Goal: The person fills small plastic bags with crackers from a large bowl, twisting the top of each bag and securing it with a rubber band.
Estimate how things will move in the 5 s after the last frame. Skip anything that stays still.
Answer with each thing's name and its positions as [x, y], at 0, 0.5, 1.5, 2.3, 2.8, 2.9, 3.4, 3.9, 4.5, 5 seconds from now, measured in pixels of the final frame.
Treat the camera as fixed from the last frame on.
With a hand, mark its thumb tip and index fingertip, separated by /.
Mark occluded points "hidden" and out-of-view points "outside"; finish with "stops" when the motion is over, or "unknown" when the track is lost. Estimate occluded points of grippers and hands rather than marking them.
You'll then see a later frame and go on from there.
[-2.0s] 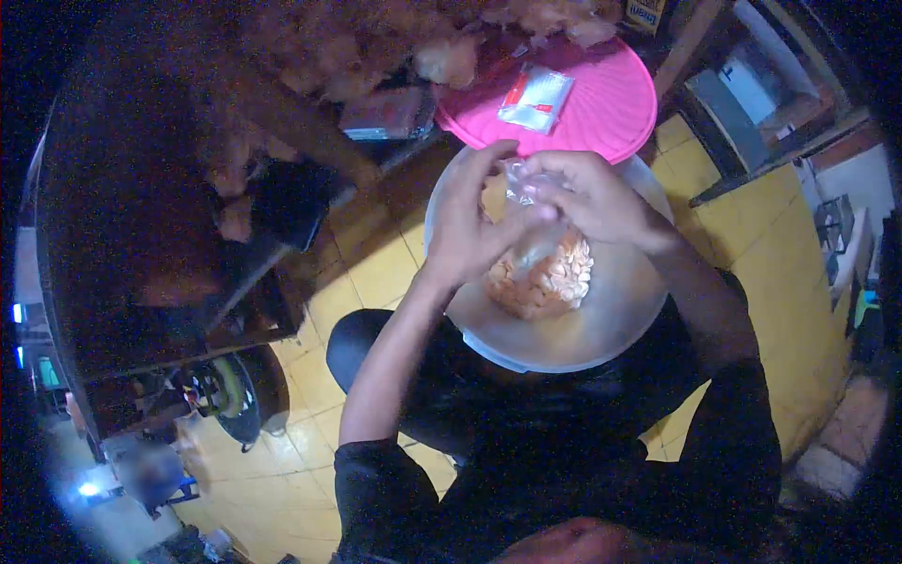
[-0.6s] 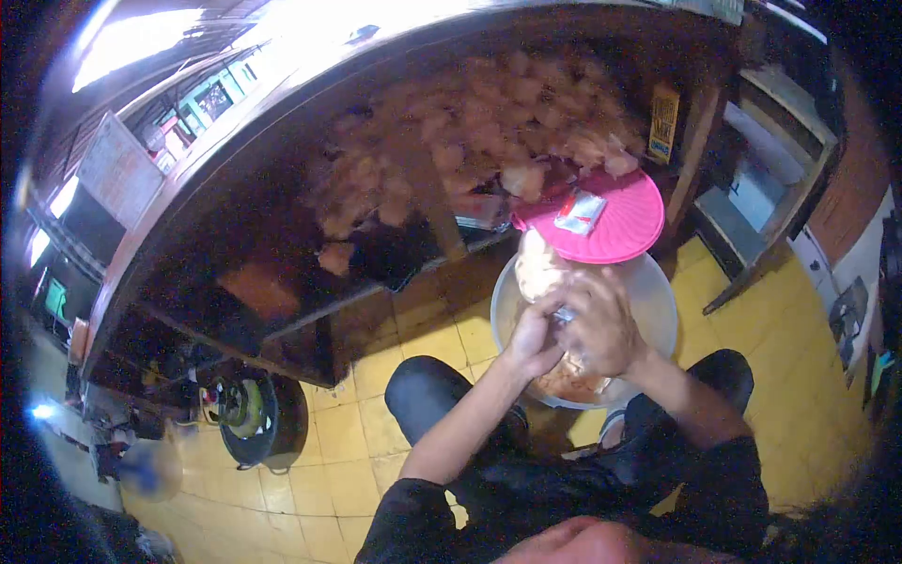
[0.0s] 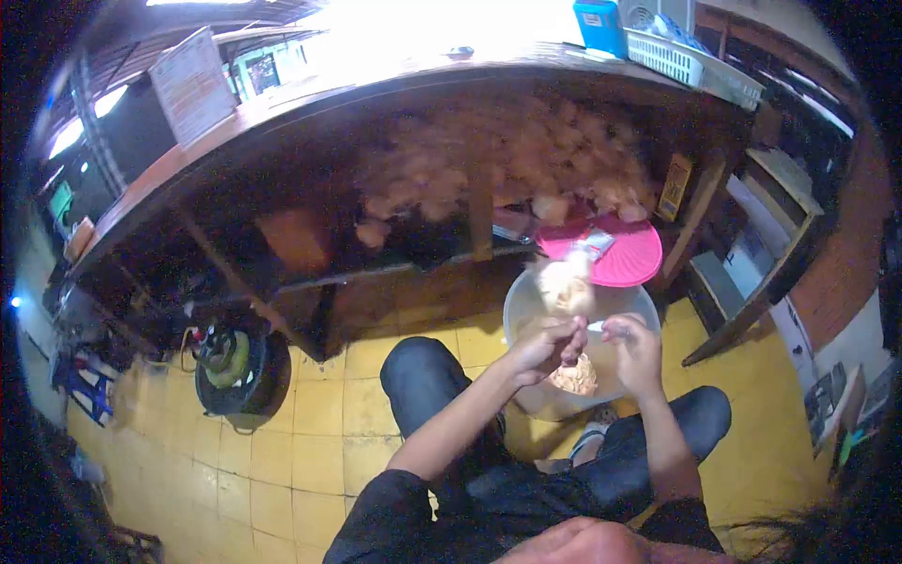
small clear plastic bag of crackers: [565, 288] [597, 388] [602, 285] [594, 300] [584, 307] [582, 305] [585, 306] [609, 313] hidden hidden
left hand: [574, 308]/[582, 316] [595, 365]/[590, 352] [599, 269]/[601, 260] [592, 286]/[592, 279] [587, 297]/[585, 285] [584, 300]/[581, 287] [579, 288]/[582, 276] [601, 301]/[602, 291] [579, 238]/[589, 225] [584, 254]/[588, 248]
right hand: [606, 325]/[603, 323] [606, 349]/[609, 346] [606, 261]/[605, 255] [604, 277]/[604, 272] [592, 293]/[590, 287] [589, 297]/[585, 292] [590, 291]/[590, 280] [609, 290]/[602, 293] [620, 265]/[622, 256] [599, 255]/[599, 254]

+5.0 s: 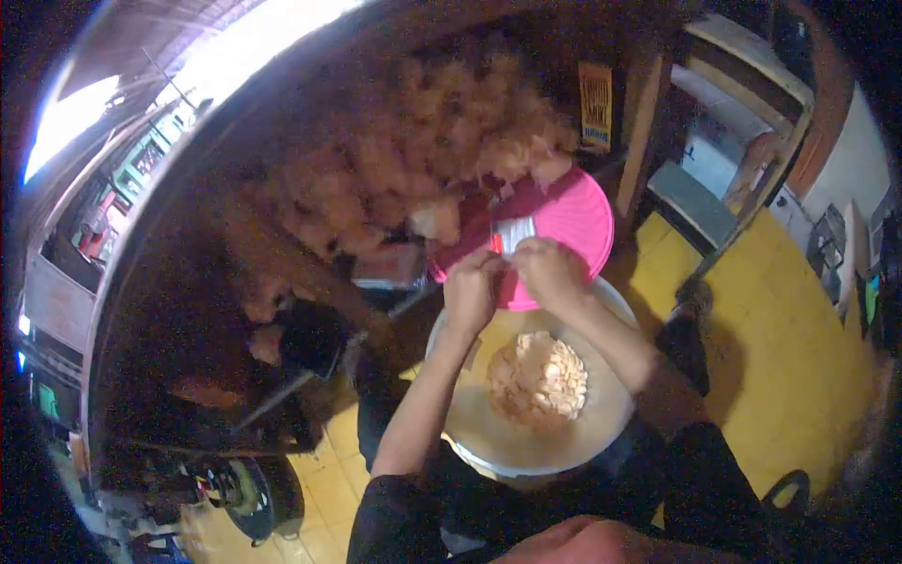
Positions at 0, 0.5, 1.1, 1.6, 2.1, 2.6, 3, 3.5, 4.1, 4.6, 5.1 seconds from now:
small clear plastic bag: [509, 258] [538, 279] [523, 298] [501, 347] [479, 333] [432, 373] [422, 367] [473, 362] [525, 370] stops
handful of crackers: hidden hidden hidden hidden hidden hidden hidden [530, 411] [533, 344] [517, 347] [524, 341]
left hand: [499, 275]/[502, 265] [498, 272]/[499, 260] [516, 323]/[501, 316] [491, 352]/[488, 338] [466, 354]/[453, 349] [420, 369]/[418, 357] [406, 359]/[407, 344] [440, 351]/[450, 340] [510, 352]/[518, 330] [497, 345]/[499, 334] [512, 352]/[512, 326]
right hand: [520, 264]/[521, 259] [558, 258]/[550, 255] [544, 280]/[539, 275] [498, 371]/[500, 367] [521, 350]/[532, 347] [516, 366]/[519, 362] [510, 383]/[513, 379] [523, 416]/[520, 412] [532, 353]/[522, 341] [528, 338]/[517, 328] [528, 348]/[529, 330]

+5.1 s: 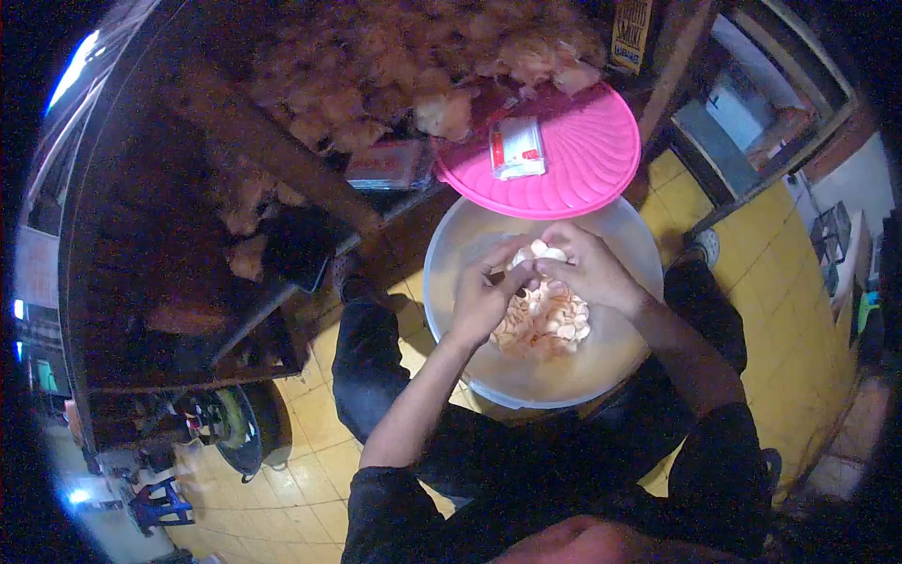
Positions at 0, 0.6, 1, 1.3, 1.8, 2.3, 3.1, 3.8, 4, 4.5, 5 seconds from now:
small clear plastic bag: [534, 290] [529, 283] [535, 287] [524, 278] [444, 273] [432, 279] [528, 283] [525, 290] stops
handful of crackers: hidden hidden hidden hidden hidden hidden [546, 253] [546, 269] [543, 273] [545, 258] [537, 275]
left hand: [526, 266]/[527, 237] [517, 260]/[519, 229] [522, 262]/[528, 247] [495, 265]/[507, 259] [419, 256]/[426, 244] [410, 265]/[415, 250] [532, 275]/[527, 249] [521, 264]/[522, 246] [530, 266]/[528, 248] [526, 255]/[524, 245] [526, 264]/[520, 247]
right hand: [543, 263]/[545, 244] [550, 250]/[535, 243] [540, 266]/[538, 262] [543, 258]/[542, 252] [528, 297]/[535, 285] [519, 336]/[524, 327] [553, 243]/[548, 223] [543, 291]/[536, 252] [542, 284]/[531, 254] [547, 274]/[533, 253] [542, 287]/[518, 261]

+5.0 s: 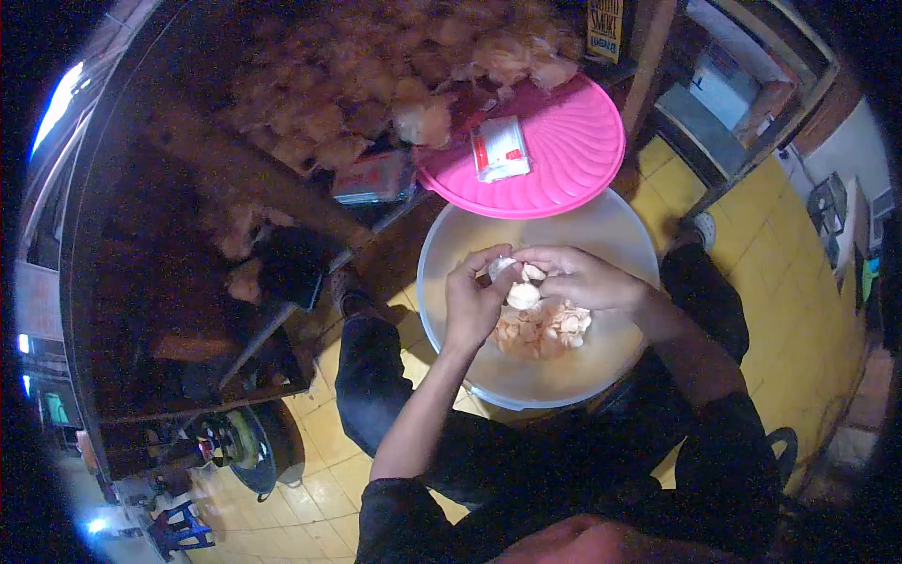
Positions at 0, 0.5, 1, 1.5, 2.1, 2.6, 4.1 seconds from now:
small clear plastic bag: [521, 292] [524, 297] [489, 293] [424, 276] [440, 273] [514, 282] [545, 295]
handful of crackers: hidden hidden hidden hidden [548, 345] [520, 263] hidden
left hand: [517, 264]/[510, 248] [511, 269]/[522, 258] [467, 276]/[477, 272] [400, 278]/[396, 254] [422, 276]/[426, 247] [525, 277]/[518, 248] [561, 290]/[563, 283]
right hand: [533, 287]/[508, 262] [531, 279]/[526, 256] [486, 280]/[483, 262] [512, 341]/[513, 334] [526, 342]/[514, 344] [535, 255]/[523, 241] [549, 204]/[524, 231]

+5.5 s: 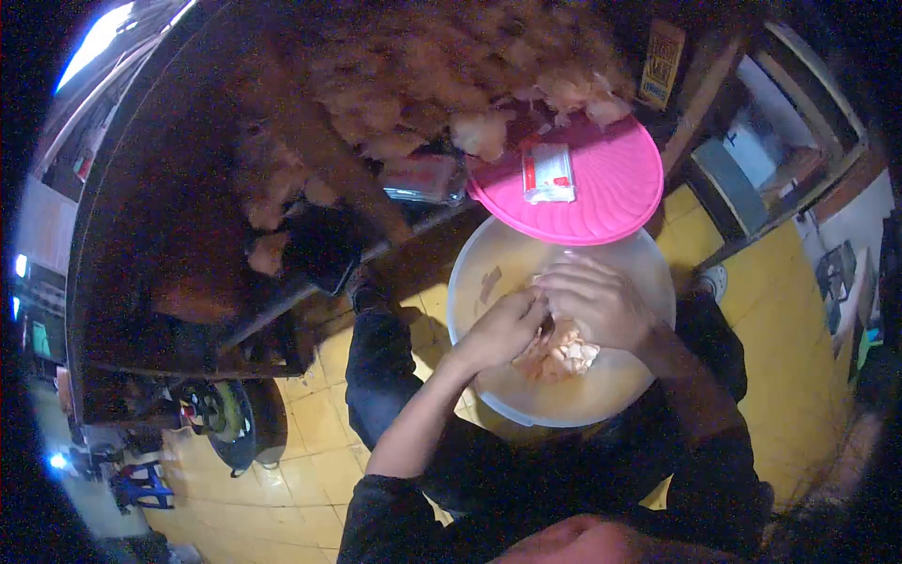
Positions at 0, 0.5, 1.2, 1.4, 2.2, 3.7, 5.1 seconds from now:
small clear plastic bag: [552, 327] [575, 306] [577, 311] [569, 310] [563, 303] [583, 304] hidden
left hand: [546, 304]/[542, 318] [564, 291]/[553, 282] [560, 291]/[557, 280] [555, 284]/[551, 270] [563, 283]/[556, 270] [563, 276]/[568, 254] [548, 200]/[548, 193]
right hand: [556, 311]/[552, 303] [564, 265]/[561, 265] [569, 271]/[560, 263] [567, 275]/[559, 260] [568, 273]/[562, 258] [577, 261]/[579, 264] [577, 201]/[575, 195]

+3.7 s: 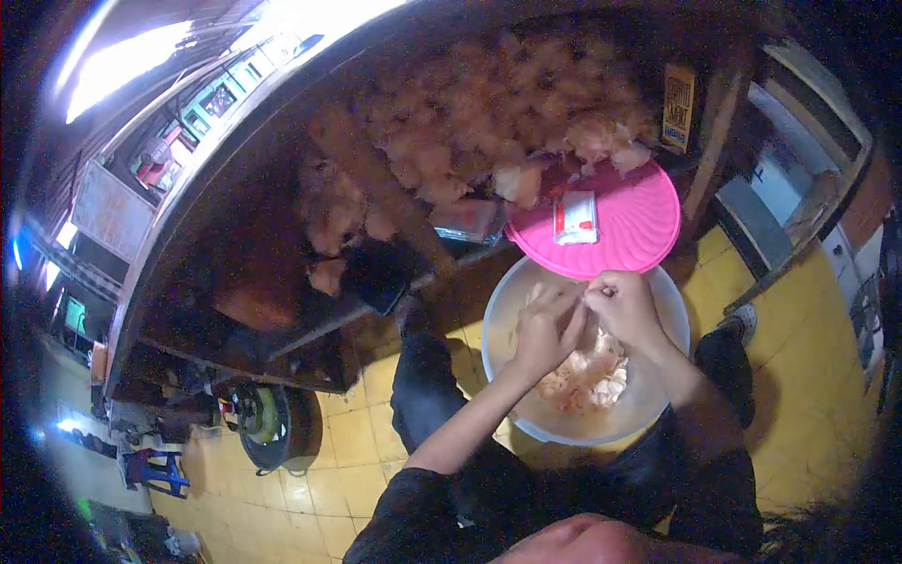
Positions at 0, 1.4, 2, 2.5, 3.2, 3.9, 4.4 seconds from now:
small clear plastic bag: hidden [582, 242] [616, 274] [561, 316] [553, 315] [488, 326] [510, 328]
left hand: [578, 303]/[582, 285] [571, 241]/[571, 235] [599, 280]/[590, 266] [554, 288]/[556, 292] [532, 292]/[536, 300] [473, 317]/[478, 310] [490, 312]/[496, 302]
right hand: [591, 291]/[594, 295] [595, 241]/[593, 235] [629, 230]/[628, 227] [558, 296]/[571, 301] [565, 304]/[573, 303] [557, 361]/[553, 352] [573, 394]/[560, 378]

